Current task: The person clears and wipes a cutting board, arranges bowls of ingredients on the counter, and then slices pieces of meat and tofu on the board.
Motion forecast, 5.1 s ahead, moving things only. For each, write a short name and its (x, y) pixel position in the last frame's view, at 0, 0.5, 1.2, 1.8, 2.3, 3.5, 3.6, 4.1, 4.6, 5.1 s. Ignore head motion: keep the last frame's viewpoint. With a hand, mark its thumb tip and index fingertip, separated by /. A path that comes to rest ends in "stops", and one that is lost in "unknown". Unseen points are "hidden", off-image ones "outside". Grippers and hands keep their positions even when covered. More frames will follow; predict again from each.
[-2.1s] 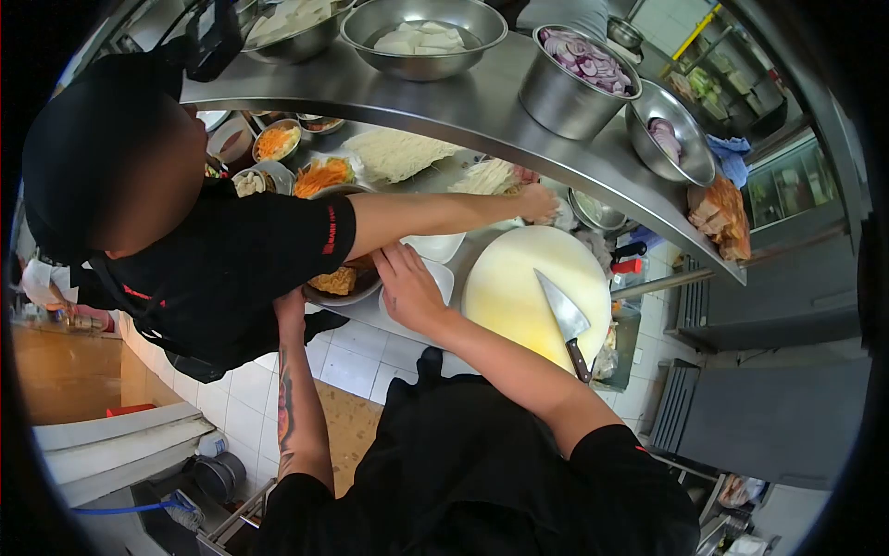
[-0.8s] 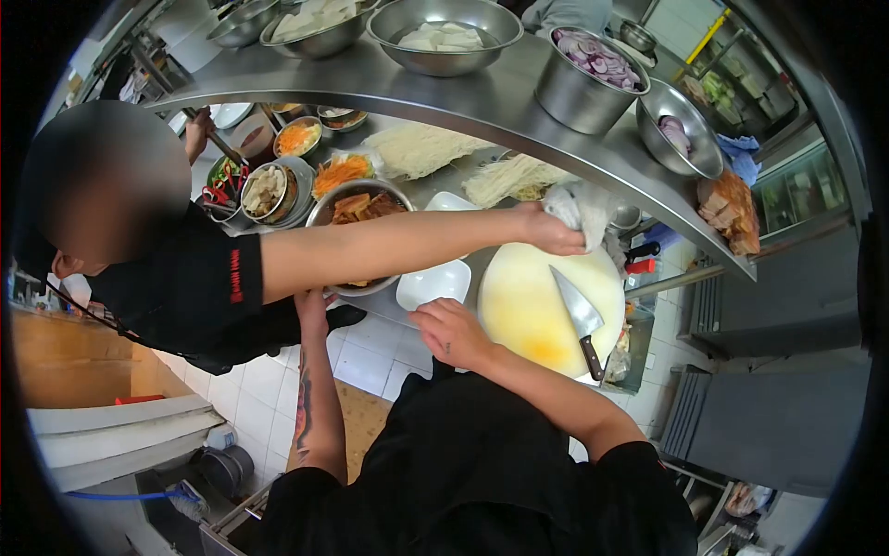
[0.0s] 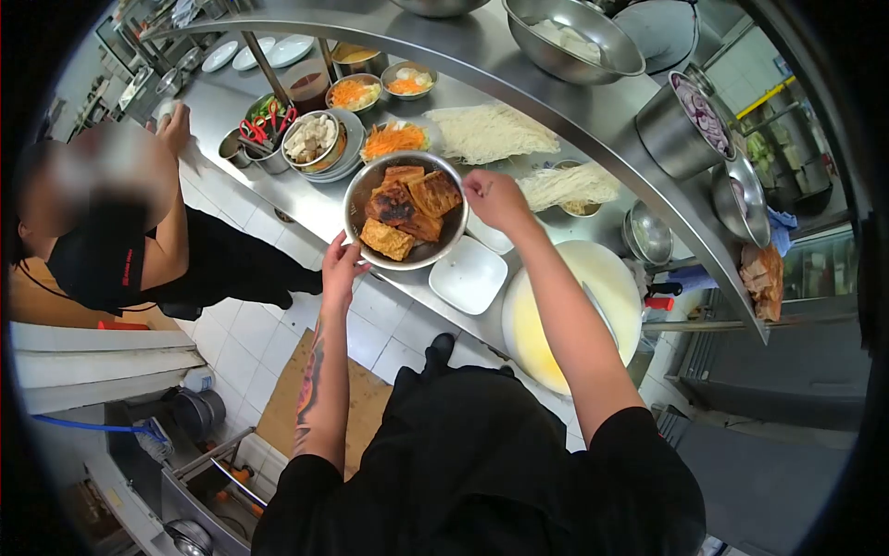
large kitchen knife: (601, 314) (601, 314) (601, 314) hidden hidden (618, 341) (626, 353) (642, 389) (649, 378) (655, 388)
golden roast pork chunk: (435, 193) (435, 193) (435, 193) (425, 194) (469, 200) (561, 300) (559, 296) (590, 331) (596, 333) (597, 333)
left hand: (357, 240)/(349, 227) (413, 285)/(409, 281) (438, 278)/(435, 279) (382, 232)/(361, 209) (379, 244)/(356, 216) (559, 294)/(549, 267) (562, 296)/(553, 270) (588, 333)/(603, 299) (591, 341)/(609, 295) (592, 343)/(606, 301)
right hand: (470, 183)/(466, 174) (468, 278)/(455, 270) (502, 335)/(498, 336) (442, 206)/(423, 171) (472, 213)/(482, 163) (618, 376)/(626, 357) (626, 385)/(632, 368) (652, 422)/(656, 403) (667, 408)/(665, 390) (677, 410)/(676, 394)

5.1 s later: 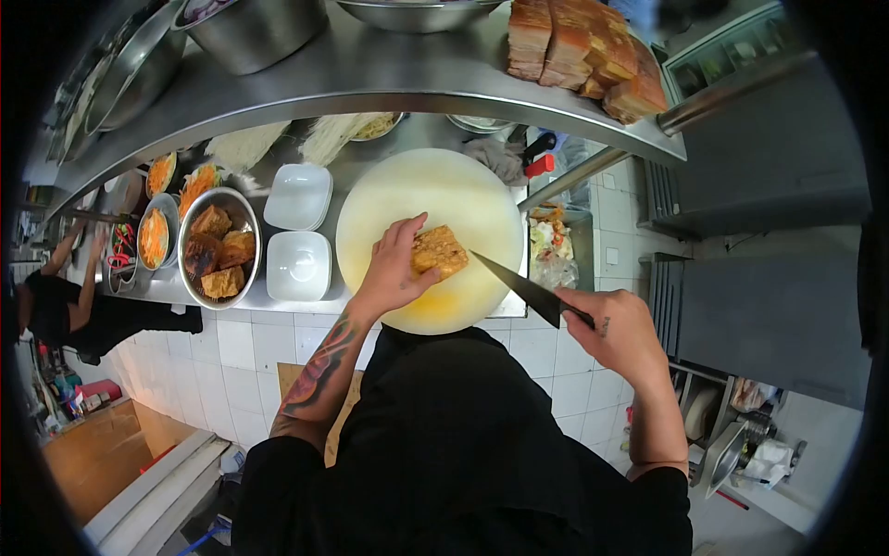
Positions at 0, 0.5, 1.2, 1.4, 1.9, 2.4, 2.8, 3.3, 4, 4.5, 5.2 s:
large kitchen knife: (533, 292) (512, 284) (545, 311) (540, 283) (491, 272) (477, 274) (445, 232) (471, 270) (466, 259) (508, 256) (470, 288)
left hand: (435, 269)/(424, 214) (453, 217)/(450, 192) (504, 173)/(506, 168) (470, 176)/(470, 158) (434, 269)/(413, 232) (436, 269)/(416, 231) (438, 271)/(422, 231) (439, 273)/(423, 233) (427, 268)/(409, 227) (389, 272)/(383, 237) (427, 276)/(406, 237)
right hand: (577, 312)/(567, 291) (526, 329)/(532, 300) (562, 354)/(565, 322) (559, 330)/(563, 295) (528, 311)/(529, 280) (515, 321)/(516, 285) (481, 261)/(485, 253) (501, 295)/(510, 292) (492, 289)/(507, 287) (532, 292)/(536, 277) (505, 335)/(511, 306)

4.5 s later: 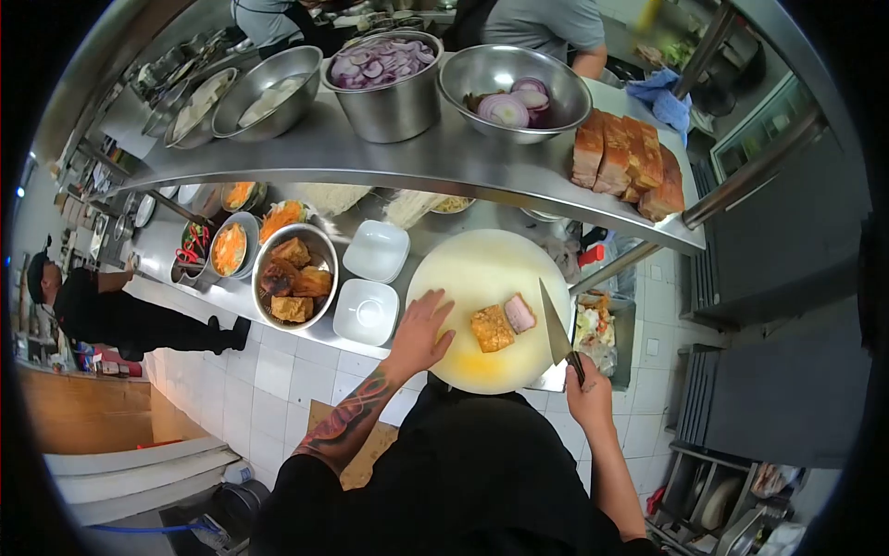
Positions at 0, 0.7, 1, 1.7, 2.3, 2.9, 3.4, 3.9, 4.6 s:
large kitchen knife: (556, 331) (520, 351) (517, 348) (492, 303) (506, 333) (514, 329) (558, 329) (506, 353) (487, 324)
left hand: (450, 332)/(451, 300) (484, 340)/(472, 303) (487, 339)/(476, 302) (489, 343)/(480, 306) (488, 344)/(481, 306) (473, 340)/(460, 298) (449, 344)/(456, 313) (473, 344)/(469, 316) (479, 343)/(474, 316)
right hand: (573, 364)/(577, 351) (546, 393)/(554, 370) (542, 390)/(552, 368) (522, 338)/(529, 335) (525, 363)/(536, 361) (537, 358)/(551, 357) (575, 365)/(582, 349) (531, 394)/(540, 370) (511, 353)/(523, 349)

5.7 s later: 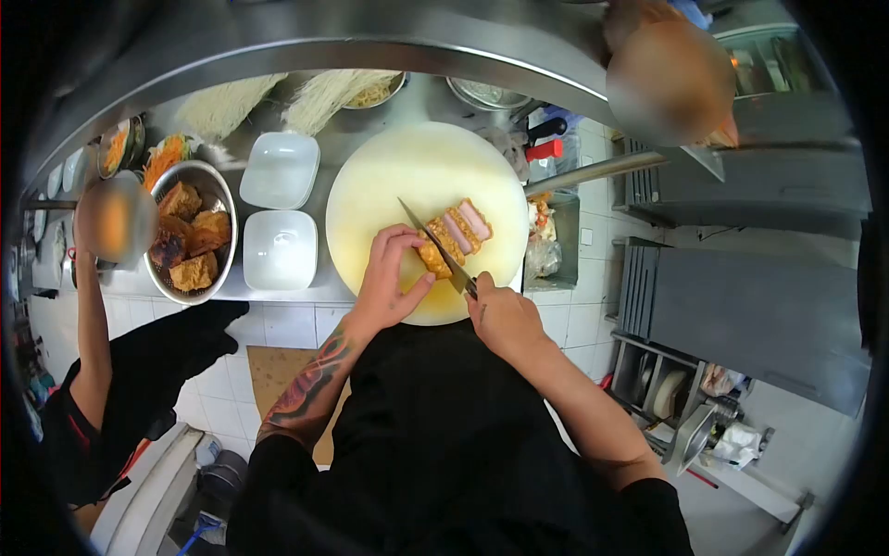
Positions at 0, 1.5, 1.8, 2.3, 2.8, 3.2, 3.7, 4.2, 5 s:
large kitchen knife: (442, 252) (521, 221) (520, 224) (518, 223) (521, 223) (519, 224) (522, 222) (539, 262) (533, 284)
golden roast pork chunk: (432, 260) (419, 255) (397, 174) (404, 160) stops
pork belly slice: (475, 220) (475, 220) (475, 220) (475, 220) (475, 220) (475, 220) (475, 220) (486, 253) (492, 243)
pork belly slice: (461, 231) (461, 231) (461, 231) (461, 231) (461, 231) (456, 234) hidden hidden (387, 275)
pork belly slice: (446, 242) (446, 242) (446, 242) (441, 248) (397, 232) (363, 219) stops
left hand: (426, 271)/(422, 239) (432, 274)/(414, 226) (381, 185)/(424, 162) (450, 286)/(438, 235) (365, 235)/(394, 222) (473, 262)/(469, 213) (418, 310)/(457, 262) (482, 281)/(507, 239) (479, 268)/(495, 256)
right hand: (472, 293)/(485, 291) (526, 264)/(540, 262) (524, 266)/(537, 265) (526, 266)/(539, 265) (530, 265)/(542, 264) (527, 269)/(539, 267) (533, 265)/(541, 262) (556, 299)/(561, 289) (561, 325)/(571, 317)

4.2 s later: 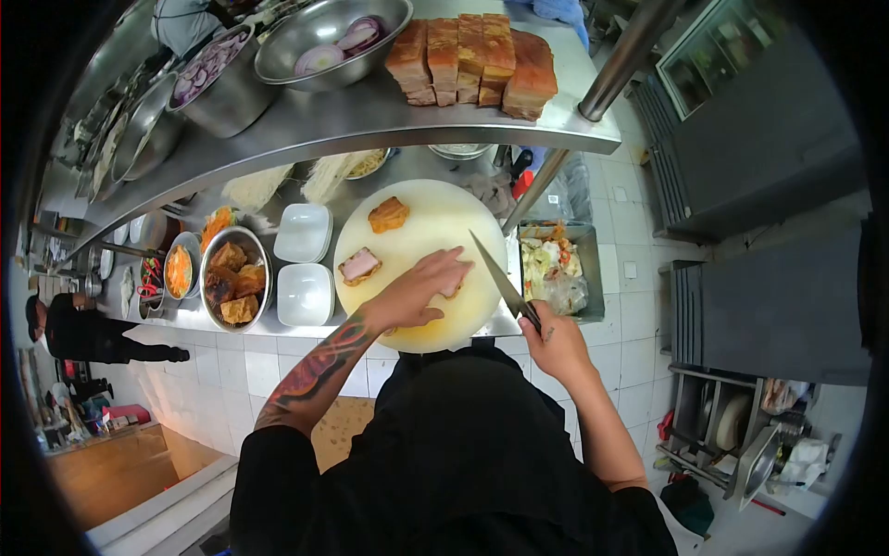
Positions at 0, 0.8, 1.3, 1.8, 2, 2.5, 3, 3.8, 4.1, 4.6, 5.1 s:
large kitchen knife: (504, 285) (490, 303) (456, 262) (478, 304) (471, 297) (461, 284) (470, 307) (505, 270) (509, 298) (510, 299) (513, 305)
pork belly slice: (451, 282) (459, 273) (458, 268) (456, 269) (455, 269) (454, 268) (455, 271) (455, 273) (460, 272) (460, 272) (461, 257)
left hand: (450, 307)/(466, 266) (449, 296)/(460, 284) (447, 297)/(458, 284) (442, 298)/(452, 289) (440, 297)/(452, 287) (437, 296)/(441, 286) (441, 298)/(445, 287) (456, 300)/(450, 246) (466, 295)/(456, 244) (465, 295)/(464, 239) (448, 267)/(486, 239)
right hand: (525, 318)/(533, 309) (521, 340)/(533, 332) (483, 289)/(496, 286) (509, 341)/(522, 339) (500, 327)/(513, 325) (492, 318)/(506, 312) (501, 341)/(516, 339) (525, 308)/(539, 313) (524, 329)/(536, 332) stops

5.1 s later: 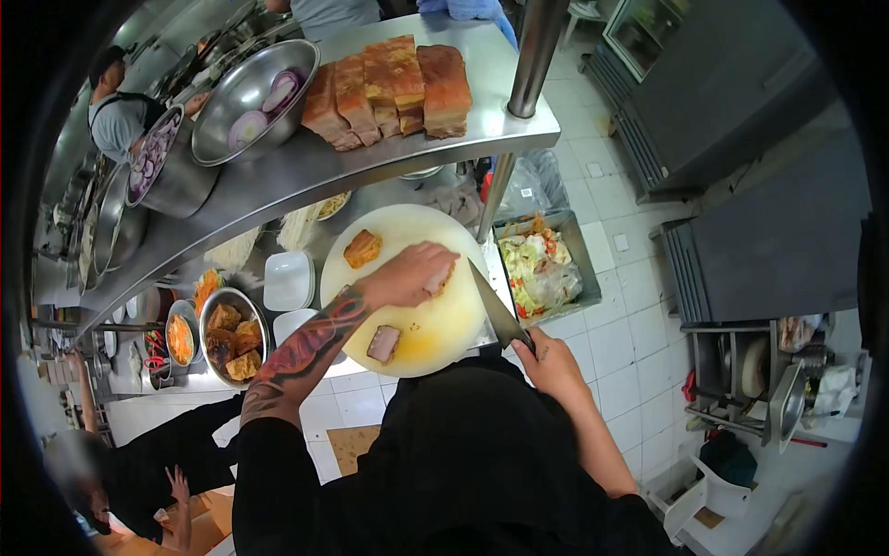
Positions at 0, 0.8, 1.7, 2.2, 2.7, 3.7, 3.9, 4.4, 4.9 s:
large kitchen knife: (499, 311) (489, 311) (423, 297) (438, 315) (449, 337) (486, 306) (441, 320) (419, 338) (377, 316)
pork belly slice: (439, 275) (434, 250) stops
pork belly slice: (383, 343) (434, 311) (441, 303) (439, 304) (438, 308) (451, 290) stops
pork belly slice: (345, 303) (345, 303) (345, 303) (345, 303) (345, 303) (345, 303) (348, 300) (397, 331) (399, 322)
left hand: (428, 288)/(459, 253) (438, 323)/(422, 296) (434, 330)/(434, 314) (429, 334)/(430, 322) (426, 336)/(426, 330) (424, 320)/(432, 269) (351, 319)/(331, 284) (398, 349)/(389, 329) (396, 348)/(394, 338)
right hand: (517, 339)/(527, 336) (522, 338)/(526, 323) (457, 318)/(471, 313) (478, 338)/(485, 334) (484, 360)/(499, 354) (507, 342)/(519, 330) (473, 349)/(481, 334) (455, 365)/(465, 354) (411, 337)/(423, 329)

